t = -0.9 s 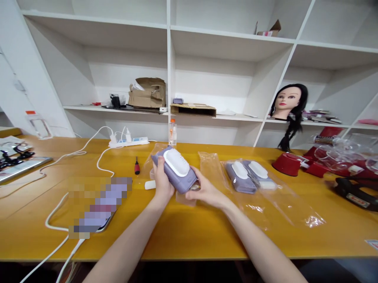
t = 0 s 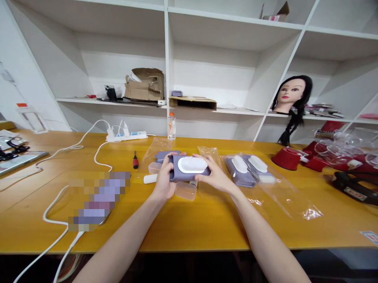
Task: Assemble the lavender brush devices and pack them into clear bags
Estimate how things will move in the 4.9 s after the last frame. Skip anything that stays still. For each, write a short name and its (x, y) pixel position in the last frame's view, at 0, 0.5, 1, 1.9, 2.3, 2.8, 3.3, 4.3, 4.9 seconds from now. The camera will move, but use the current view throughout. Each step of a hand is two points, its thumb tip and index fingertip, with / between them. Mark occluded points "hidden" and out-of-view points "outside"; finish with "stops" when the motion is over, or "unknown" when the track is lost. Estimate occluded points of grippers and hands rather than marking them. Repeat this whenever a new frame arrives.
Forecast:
lavender brush device with white bristle head: (190, 167) (186, 163) (186, 185) (183, 175) (184, 166) (192, 170) (193, 171) (197, 173) (194, 174)
left hand: (178, 164)/(175, 154) (167, 155)/(178, 149) (175, 159)/(185, 156) (167, 154)/(179, 151) (159, 150)/(175, 147) (186, 171)/(186, 154) (188, 172)/(189, 156) (197, 180)/(199, 161) (190, 172)/(190, 160)
right hand: (195, 179)/(194, 155) (192, 166)/(193, 158) (184, 161)/(190, 161) (183, 166)/(188, 161) (194, 189)/(193, 159) (201, 188)/(196, 157) (199, 188)/(195, 158) (213, 188)/(197, 158) (205, 189)/(195, 159)

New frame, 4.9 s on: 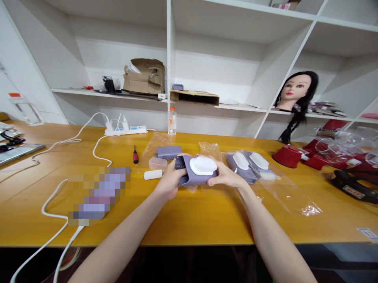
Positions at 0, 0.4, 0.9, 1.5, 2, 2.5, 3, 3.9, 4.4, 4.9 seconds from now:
lavender brush device with white bristle head: (196, 170) (198, 171) (198, 174) (200, 170) (199, 177) (199, 177) (198, 176) (191, 157) (179, 165) (191, 172)
left hand: (193, 168)/(193, 156) (193, 171)/(196, 157) (194, 172)/(197, 158) (194, 172)/(194, 155) (196, 175)/(197, 160) (193, 175)/(195, 163) (190, 172)/(195, 160) (167, 152)/(185, 152) (175, 154)/(177, 151) (203, 188)/(189, 155)
right hand: (208, 186)/(197, 155) (205, 184)/(198, 155) (204, 188)/(198, 157) (205, 186)/(201, 154) (205, 196)/(198, 160) (204, 196)/(198, 160) (200, 195)/(197, 159) (203, 174)/(204, 155) (186, 187)/(190, 164) (189, 189)/(189, 158)

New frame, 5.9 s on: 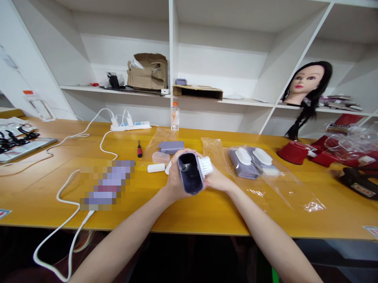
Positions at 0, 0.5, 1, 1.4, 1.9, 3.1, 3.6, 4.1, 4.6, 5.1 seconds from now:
lavender brush device with white bristle head: (193, 172) (192, 173) (186, 164) (184, 153) (193, 156) (197, 165) (194, 162) (182, 161) (181, 166) (180, 165)
left hand: (205, 184)/(186, 151) (206, 186)/(185, 153) (196, 172)/(184, 149) (172, 147)/(168, 137) (182, 157)/(177, 141) (191, 164)/(192, 149) (184, 160)/(188, 145) (162, 143)/(178, 140) (161, 144)/(177, 140) (154, 141)/(178, 136)
right hand: (192, 181)/(188, 153) (193, 183)/(189, 153) (193, 186)/(190, 153) (194, 175)/(199, 150) (205, 172)/(205, 144) (204, 179)/(201, 148) (204, 175)/(202, 145) (189, 183)/(194, 155) (190, 186)/(191, 177) (190, 188)/(188, 176)

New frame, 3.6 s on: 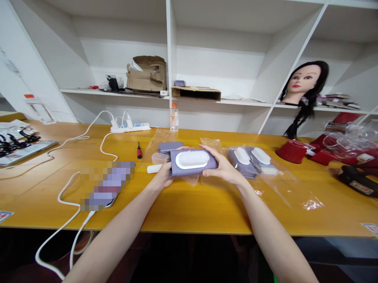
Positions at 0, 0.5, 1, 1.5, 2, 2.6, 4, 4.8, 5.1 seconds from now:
lavender brush device with white bristle head: (193, 162) (180, 161) (179, 166) (179, 165) (177, 168) (181, 161) (187, 163) (194, 158) (194, 160)
left hand: (182, 161)/(186, 146) (160, 144)/(176, 141) (160, 145)/(175, 141) (152, 142)/(176, 137) (156, 145)/(175, 141) (165, 144)/(186, 142) (182, 154)/(188, 152) (194, 167)/(186, 142) (193, 167)/(185, 143)
right hand: (202, 174)/(200, 146) (187, 183)/(192, 156) (188, 185)/(190, 177) (188, 188)/(187, 176) (187, 193)/(182, 177) (187, 180)/(192, 182) (201, 168)/(205, 151) (202, 172)/(208, 148) (203, 174)/(209, 149)

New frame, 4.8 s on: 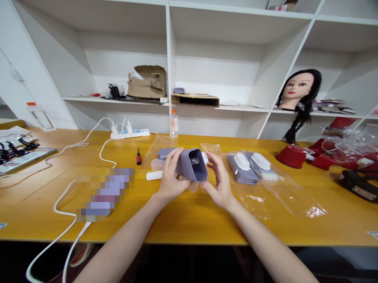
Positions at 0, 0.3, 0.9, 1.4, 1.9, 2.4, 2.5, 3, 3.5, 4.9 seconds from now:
lavender brush device with white bristle head: (193, 165) (194, 167) (183, 158) (181, 160) (186, 165) (192, 168) (191, 169) (188, 172) (193, 172) (199, 181)
left hand: (193, 174)/(185, 149) (193, 174)/(185, 149) (193, 174)/(177, 148) (179, 163)/(173, 153) (168, 157)/(172, 147) (181, 168)/(184, 156) (179, 166)/(184, 157) (176, 161)/(183, 155) (182, 168)/(186, 158) (191, 181)/(195, 164)
right hand: (201, 179)/(207, 154) (203, 181)/(208, 155) (204, 181)/(209, 154) (190, 185)/(198, 157) (199, 181)/(201, 154) (197, 185)/(200, 155) (197, 185)/(200, 155) (193, 188)/(205, 149) (200, 190)/(202, 156) (206, 200)/(200, 162)

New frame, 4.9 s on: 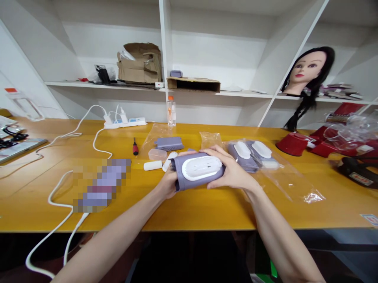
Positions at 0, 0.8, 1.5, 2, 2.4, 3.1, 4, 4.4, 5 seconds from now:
lavender brush device with white bristle head: (198, 171) (193, 171) (180, 156) (178, 161) (183, 165) (187, 162) (189, 162) (188, 157) (185, 153)
left hand: (191, 171)/(195, 154) (187, 155)/(199, 156) (173, 148)/(178, 139) (158, 143)/(161, 144) (168, 147)/(170, 145) (170, 150)/(175, 148) (171, 154)/(175, 152) (167, 149)/(171, 146) (157, 142)/(165, 139)
right hand: (206, 190)/(200, 152) (208, 169)/(202, 143) (190, 162)/(187, 144) (188, 166)/(187, 146) (191, 165)/(187, 149) (196, 162)/(193, 146) (197, 159)/(192, 147) (202, 159)/(196, 146) (198, 168)/(200, 136)

